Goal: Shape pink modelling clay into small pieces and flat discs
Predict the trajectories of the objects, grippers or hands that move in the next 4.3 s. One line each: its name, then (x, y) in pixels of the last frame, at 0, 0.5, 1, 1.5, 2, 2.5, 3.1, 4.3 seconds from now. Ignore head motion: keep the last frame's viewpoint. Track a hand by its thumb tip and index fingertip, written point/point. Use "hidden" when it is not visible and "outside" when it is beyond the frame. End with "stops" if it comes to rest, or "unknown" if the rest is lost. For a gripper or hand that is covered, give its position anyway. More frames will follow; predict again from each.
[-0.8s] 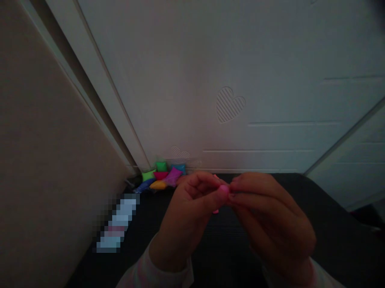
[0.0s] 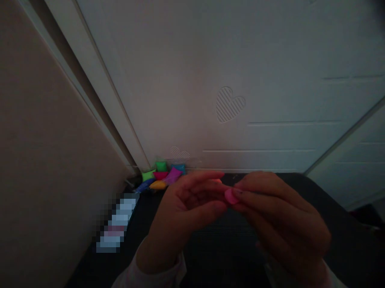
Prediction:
left hand: (229, 207)/(222, 174) (228, 202)/(227, 191) (228, 198)/(224, 190) (223, 197)/(223, 187) (227, 198)/(223, 188) (229, 208)/(217, 175) (232, 207)/(220, 180) (230, 204)/(219, 183)
right hand: (239, 208)/(232, 197) (236, 207)/(231, 195) (235, 206)/(235, 200) (227, 206)/(225, 196) (234, 205)/(231, 202) (227, 210)/(223, 196) (242, 207)/(240, 200) (246, 208)/(243, 206)

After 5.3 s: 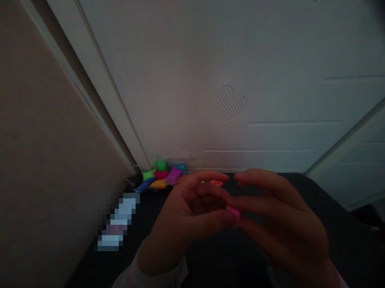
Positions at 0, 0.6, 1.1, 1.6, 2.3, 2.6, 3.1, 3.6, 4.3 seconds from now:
small pink clay piece: (233, 213) (232, 214) (236, 216) (229, 210) (230, 214) (223, 208) (229, 211) (220, 208) (198, 202)
left hand: (237, 219)/(227, 180) (237, 221)/(225, 177) (238, 221)/(232, 178) (236, 224)/(224, 173) (229, 214)/(224, 170) (230, 215)/(218, 171) (230, 211)/(226, 171) (215, 190)/(223, 170) (185, 169)/(203, 168)
right hand: (235, 217)/(230, 203) (234, 218)/(224, 204) (236, 219)/(228, 206) (235, 215)/(223, 200) (236, 217)/(226, 209) (232, 220)/(222, 204) (236, 218)/(228, 206) (228, 212)/(222, 205) (202, 205)/(198, 199)

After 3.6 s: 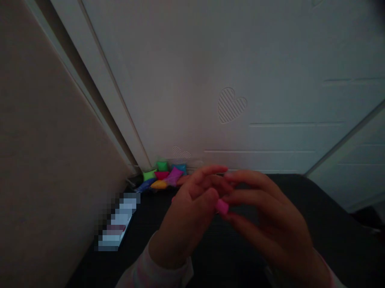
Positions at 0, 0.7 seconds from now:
small pink clay piece: (222, 207) (199, 202)
left hand: (217, 189)/(225, 170) (187, 169)/(204, 168)
right hand: (229, 211)/(224, 204) (204, 205)/(200, 199)

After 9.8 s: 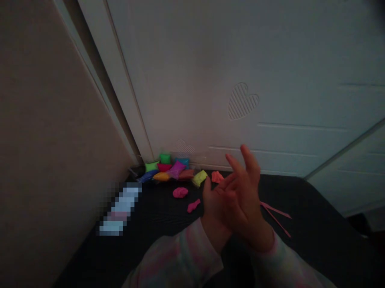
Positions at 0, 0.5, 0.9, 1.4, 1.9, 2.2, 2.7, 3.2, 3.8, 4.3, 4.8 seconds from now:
small pink clay piece: hidden (204, 185) (201, 188) (203, 195) (203, 194) (200, 192) (206, 199) (205, 202) stops
left hand: (210, 174)/(235, 172) (188, 162)/(210, 156) (176, 157)/(205, 139) (169, 160)/(207, 136) (167, 160)/(204, 136) (158, 161)/(196, 134) (157, 169)/(204, 137) (154, 178)/(207, 139) (154, 177)/(210, 139) (156, 175)/(209, 137) (156, 177)/(212, 140)

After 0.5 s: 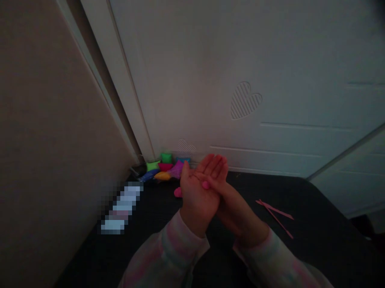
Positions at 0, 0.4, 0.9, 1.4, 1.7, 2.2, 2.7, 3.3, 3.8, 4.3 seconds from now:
small pink clay piece: (206, 185) (203, 188) (205, 195) (205, 194) (202, 192) (208, 199) (207, 202) stops
left hand: (189, 161)/(211, 155) (177, 156)/(207, 138) (171, 159)/(209, 136) (169, 159)/(206, 136) (160, 161)/(198, 134) (158, 168)/(206, 136) (156, 178)/(209, 138) (156, 176)/(212, 139) (158, 174)/(211, 137) (158, 176)/(214, 140)

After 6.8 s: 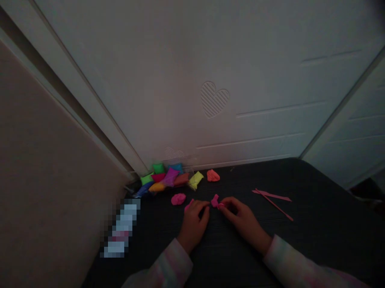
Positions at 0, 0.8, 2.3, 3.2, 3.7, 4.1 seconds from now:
small pink clay piece: (221, 206) (215, 231) (215, 232) (216, 229) stops
left hand: (208, 209)/(212, 205) (206, 215)/(210, 209) (206, 216)/(211, 209) (205, 216)/(209, 210) (207, 216)/(211, 213) (207, 216)/(211, 213)
right hand: (220, 206)/(219, 206) (216, 229)/(216, 231) (216, 230)/(218, 222) (217, 228)/(219, 223) (217, 225)/(218, 225) (218, 223)/(220, 220)

